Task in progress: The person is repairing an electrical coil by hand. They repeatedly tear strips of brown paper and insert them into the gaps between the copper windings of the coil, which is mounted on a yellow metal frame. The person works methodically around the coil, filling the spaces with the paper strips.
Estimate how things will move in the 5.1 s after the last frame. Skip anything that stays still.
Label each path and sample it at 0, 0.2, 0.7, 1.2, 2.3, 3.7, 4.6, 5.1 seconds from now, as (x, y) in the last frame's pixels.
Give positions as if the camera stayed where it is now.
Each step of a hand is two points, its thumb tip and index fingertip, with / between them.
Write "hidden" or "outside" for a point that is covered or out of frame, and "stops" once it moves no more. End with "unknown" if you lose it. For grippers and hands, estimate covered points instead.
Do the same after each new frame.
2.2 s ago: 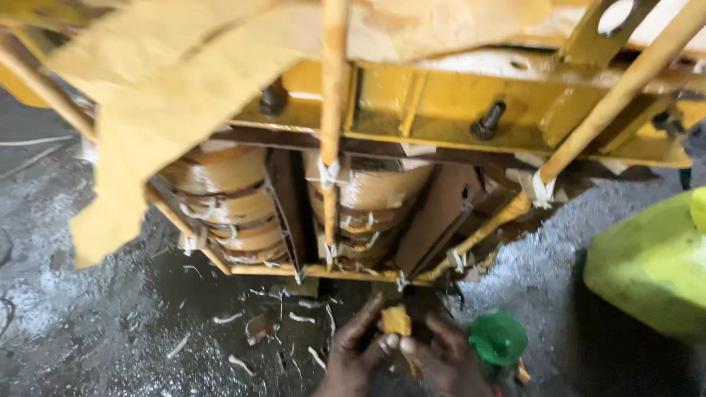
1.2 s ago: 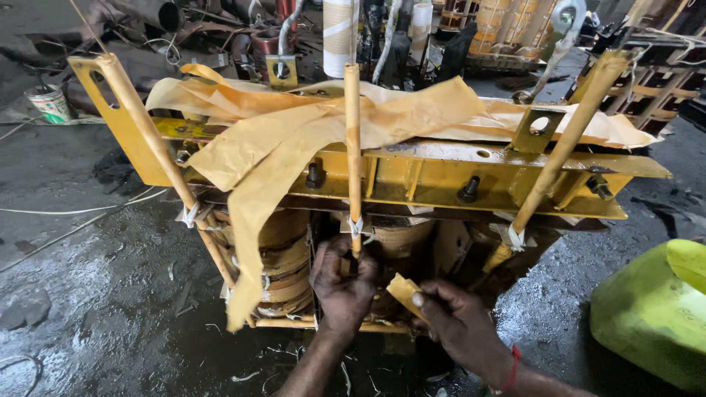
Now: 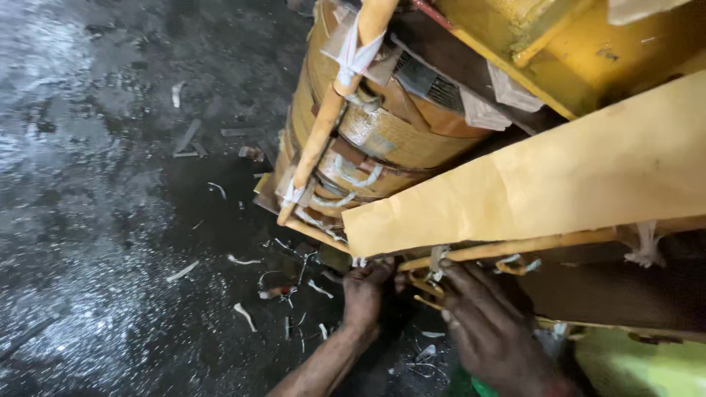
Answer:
small folded brown paper strip: (428, 301) (428, 303) (426, 296) hidden (594, 285) (483, 338) (489, 309) (524, 301)
left hand: (390, 264)/(396, 264) (393, 263)/(396, 261) (390, 262)/(394, 258) (411, 277)/(405, 260) (536, 232)/(557, 201) (377, 294)/(377, 277) (401, 296)/(398, 259) (537, 240)/(510, 211)
right hand: (453, 315)/(447, 296) (446, 315)/(447, 302) (447, 329)/(450, 302) (475, 323)/(472, 308) (625, 309)/(637, 291) (505, 350)/(494, 329) (508, 322)/(503, 301) (543, 320)/(536, 297)

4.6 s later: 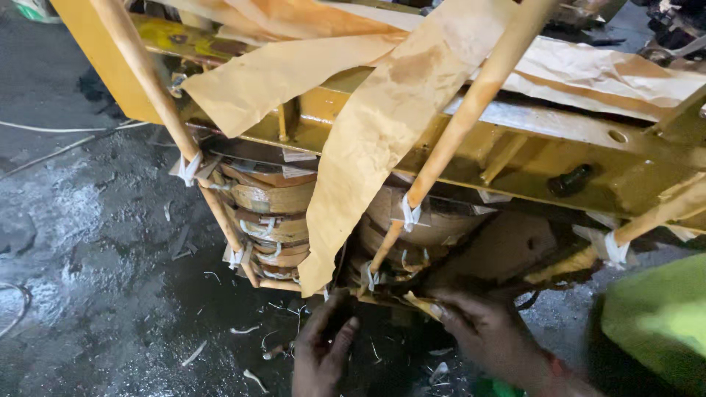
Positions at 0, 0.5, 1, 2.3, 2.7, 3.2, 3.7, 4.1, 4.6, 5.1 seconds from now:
small folded brown paper strip: (424, 305) (429, 287) (420, 260) (413, 238) (404, 226) (405, 228) (406, 231) (416, 235) (427, 242) (372, 271)
left hand: (355, 318)/(347, 287) (401, 236)/(387, 220) (401, 239)/(395, 224) (379, 237)/(373, 222) (371, 220)/(371, 214) (371, 235)/(352, 216) (371, 259)/(366, 236) (382, 232)/(374, 220) (390, 230)/(384, 216) (378, 252)/(365, 229)
right hand: (440, 311)/(434, 295) (447, 298)/(441, 281) (431, 274)/(427, 265) (414, 254)/(412, 233) (411, 233)/(406, 231) (411, 240)/(403, 227) (405, 244)/(396, 231) (416, 253)/(411, 248) (443, 268)/(445, 260) (377, 303)/(373, 289)

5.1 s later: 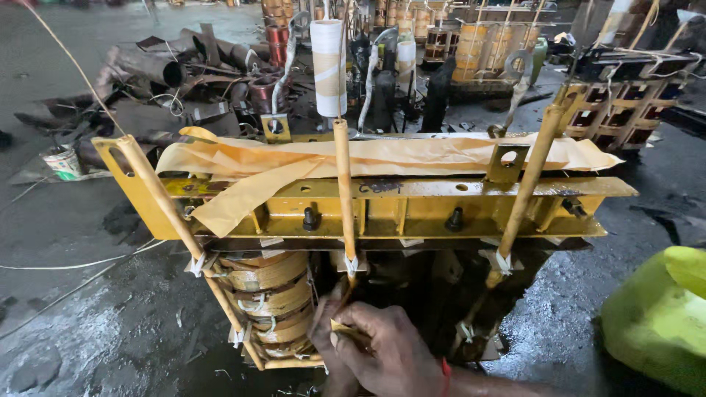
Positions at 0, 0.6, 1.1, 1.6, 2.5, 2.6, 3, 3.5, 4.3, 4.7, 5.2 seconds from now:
small folded brown paper strip: (344, 323) (336, 331) (326, 292) (316, 277) (341, 285) (344, 286) (354, 290) (387, 289) (347, 302) (329, 291) (325, 277)
left hand: (350, 309)/(336, 291) (344, 297)/(347, 281) (344, 296)/(354, 290) (332, 297)/(328, 285) (360, 302)/(322, 260) (350, 307)/(320, 263) (343, 306)/(341, 287) (352, 290)/(356, 290) (349, 305)/(346, 285) (340, 288)/(352, 297) (334, 301)/(336, 290)
right hand: (348, 346)/(344, 336) (368, 293)/(358, 278) (354, 292)/(352, 276) (344, 285)/(353, 272) (363, 319)/(362, 306) (372, 315)/(374, 291) (350, 303)/(361, 279) (383, 313)/(382, 290) (342, 319)/(347, 308) (373, 298)/(372, 283) (344, 287)/(349, 280)

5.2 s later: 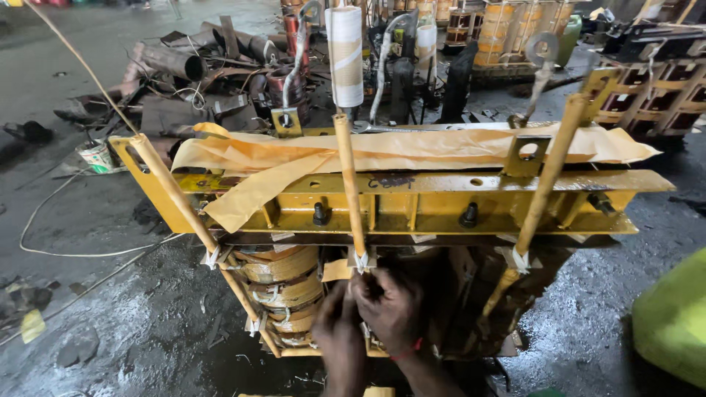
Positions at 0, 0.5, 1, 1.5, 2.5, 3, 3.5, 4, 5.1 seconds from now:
small folded brown paper strip: (338, 270) (352, 273) (366, 276) (377, 281) (352, 285) (358, 283) (357, 273) (362, 279) (361, 270)
left hand: (347, 295)/(349, 283) (367, 302)/(340, 267) (370, 285)/(349, 256) (377, 293)/(351, 254) (362, 288)/(367, 286) (368, 288)/(364, 278) (376, 277)/(352, 262) (379, 276)/(376, 272) (350, 302)/(343, 282)
right hand: (356, 281)/(361, 274) (372, 293)/(360, 276) (401, 310)/(395, 294) (384, 297)/(388, 290) outside outside (409, 322)/(374, 269) (400, 301)/(371, 266) (372, 281)/(376, 271)

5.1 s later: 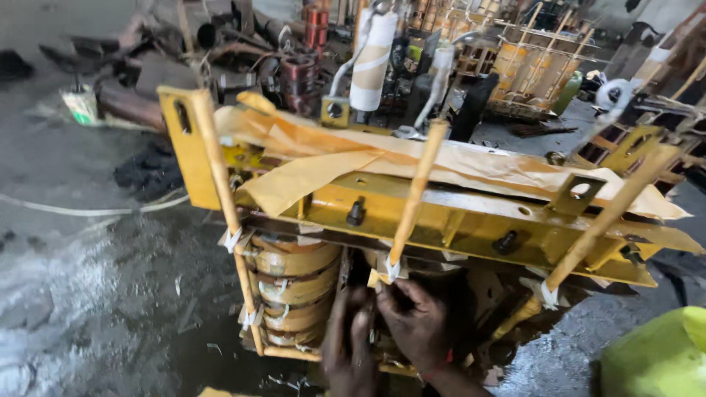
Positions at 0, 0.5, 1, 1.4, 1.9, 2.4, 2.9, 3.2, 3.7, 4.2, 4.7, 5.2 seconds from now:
small folded brown paper strip: (377, 278) (382, 286) (381, 290) (385, 297) stops
long brown paper strip: (218, 393) (218, 393) (218, 393) (218, 393) (218, 393) outside outside outside outside outside outside outside
left hand: (359, 309)/(352, 288) (387, 313)/(361, 269) (377, 321)/(356, 266) (371, 324)/(353, 291) (376, 298)/(347, 259) outside/(315, 368) outside outside outside outside outside outside
right hand: (382, 291)/(386, 281) (376, 323)/(372, 304) (389, 329)/(388, 286) (412, 363)/(399, 346) outside outside outside outside outside outside outside outside

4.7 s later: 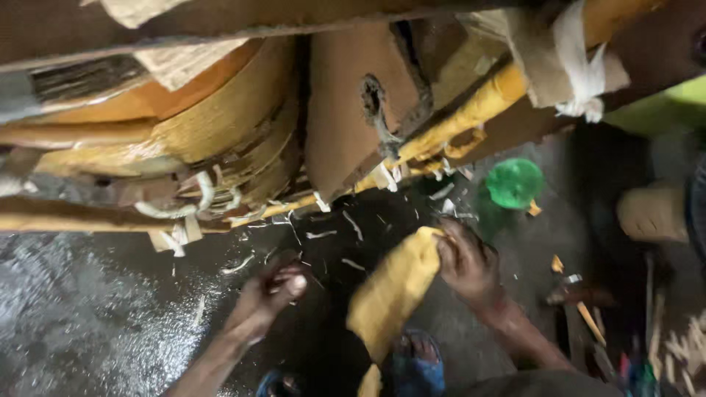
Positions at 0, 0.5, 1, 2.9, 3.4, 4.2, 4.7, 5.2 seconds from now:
long brown paper strip: (395, 292) (456, 276) (380, 274) (335, 322) (391, 297) (394, 301) (298, 300) (324, 316)
left hand: (302, 280)/(295, 264) (422, 289)/(416, 268) (326, 283)/(326, 287) outside (376, 298)/(383, 285) (380, 310)/(362, 308) (296, 255)/(303, 261) (333, 266)/(342, 254)
right hand: (443, 238)/(456, 211) (449, 258)/(455, 229) (427, 254)/(432, 227) (394, 281)/(398, 266) (398, 287)/(403, 226) (472, 231)/(480, 190) (468, 230)/(504, 179) (356, 268)/(336, 252)

